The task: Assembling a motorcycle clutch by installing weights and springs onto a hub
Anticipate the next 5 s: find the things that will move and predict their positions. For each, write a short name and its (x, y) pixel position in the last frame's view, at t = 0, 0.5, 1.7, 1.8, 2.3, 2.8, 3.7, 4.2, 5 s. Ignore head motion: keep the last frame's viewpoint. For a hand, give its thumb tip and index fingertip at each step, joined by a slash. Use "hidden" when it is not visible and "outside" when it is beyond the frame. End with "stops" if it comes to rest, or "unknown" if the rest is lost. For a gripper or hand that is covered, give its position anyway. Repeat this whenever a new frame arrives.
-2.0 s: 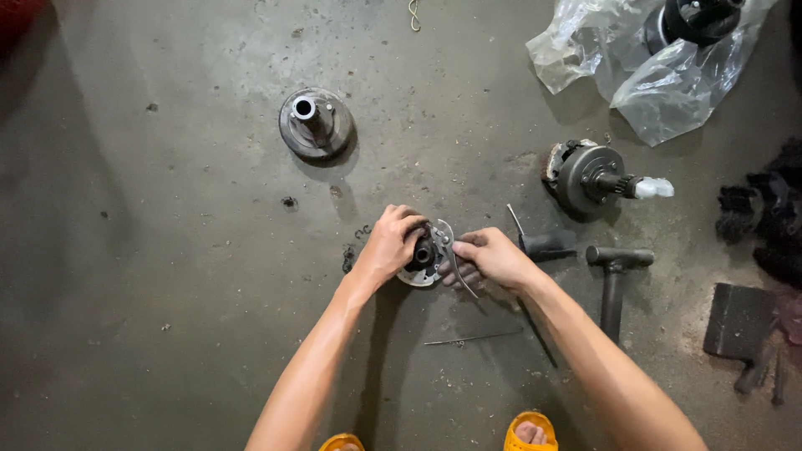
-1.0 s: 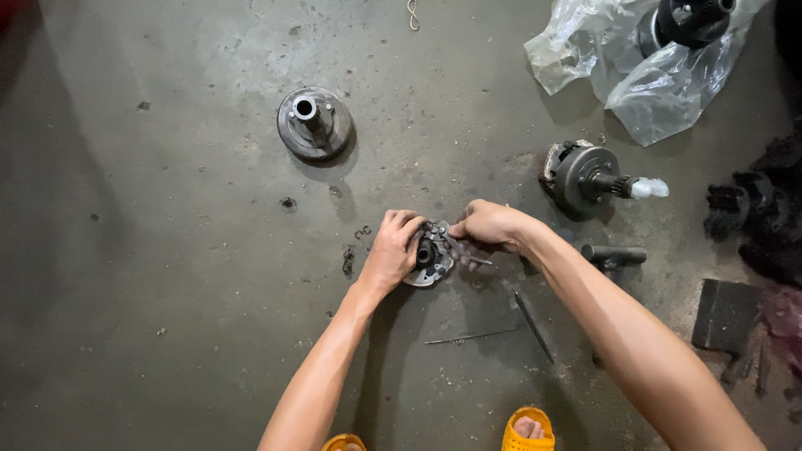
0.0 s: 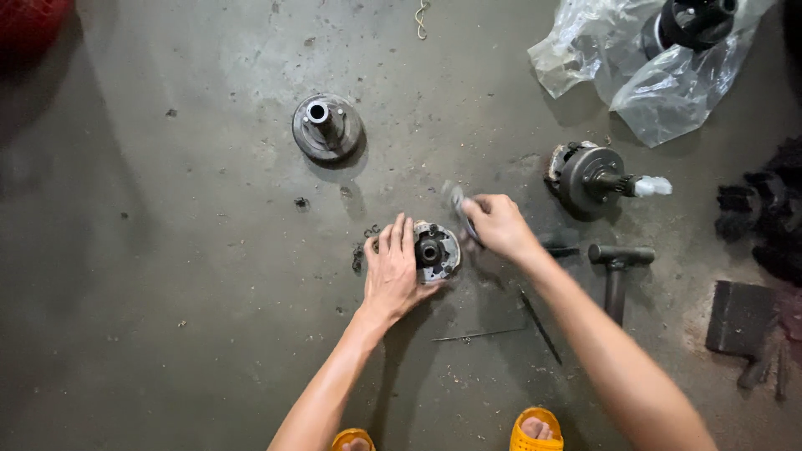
metal pliers: (465, 215) (472, 198) (483, 172) (475, 174) (516, 164) (481, 220) (474, 218) (430, 246) (408, 256)
small metal retaining clip: (367, 233) (367, 233) (367, 233) (367, 233) hidden hidden hidden (385, 229) (395, 248)
left hand: (439, 282)/(410, 221) (431, 285)/(407, 225) (339, 246)/(335, 230) (340, 244)/(339, 235) (363, 237)/(362, 221) (398, 238)/(399, 230) (445, 261)/(444, 256) (385, 237)/(381, 232) (393, 253)/(392, 252)
right hand: (455, 212)/(458, 227) (469, 209)/(480, 210) (487, 165)/(514, 164) (479, 165)/(497, 171) (521, 154)/(533, 149) (474, 230)/(468, 241) (463, 216)/(464, 220) (420, 256)/(421, 274) (414, 268)/(425, 294)

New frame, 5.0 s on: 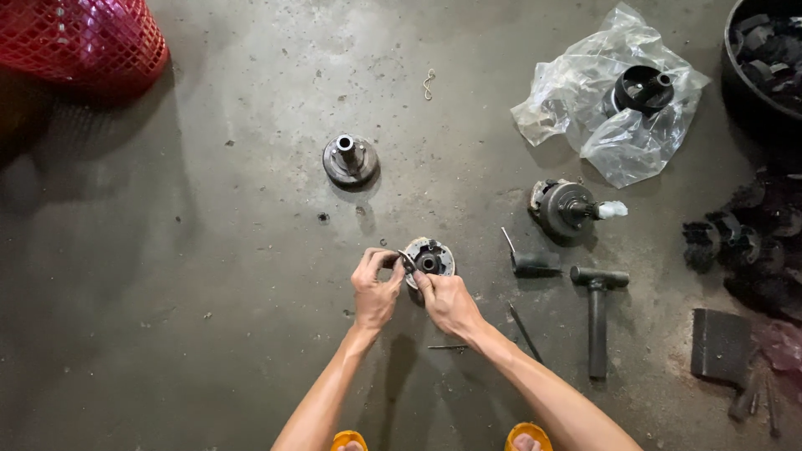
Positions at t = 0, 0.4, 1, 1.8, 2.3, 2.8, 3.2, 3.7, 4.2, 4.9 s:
metal pliers: (412, 267) (436, 256) (433, 262) (440, 257) (464, 272) (490, 227) (483, 235) (465, 260) (462, 255) (459, 249)
small metal retaining clip: (401, 256) (407, 259) (418, 272) (423, 273) hidden hidden hidden hidden hidden hidden
left hand: (399, 259)/(398, 258) (407, 262)/(407, 264) (417, 273)/(419, 266) (420, 274)/(420, 274) (426, 267)/(422, 263) (427, 242)/(422, 244) (435, 233)/(430, 237) (438, 249)/(440, 236) stops
right hand: (417, 276)/(426, 303) (421, 269)/(424, 284) (418, 275)/(426, 281) (425, 272)/(431, 277) (462, 276)/(455, 289) (481, 234)/(478, 235) (483, 240)/(473, 241) (469, 253)/(466, 256) (463, 244)/(462, 258) (465, 240)/(464, 256)

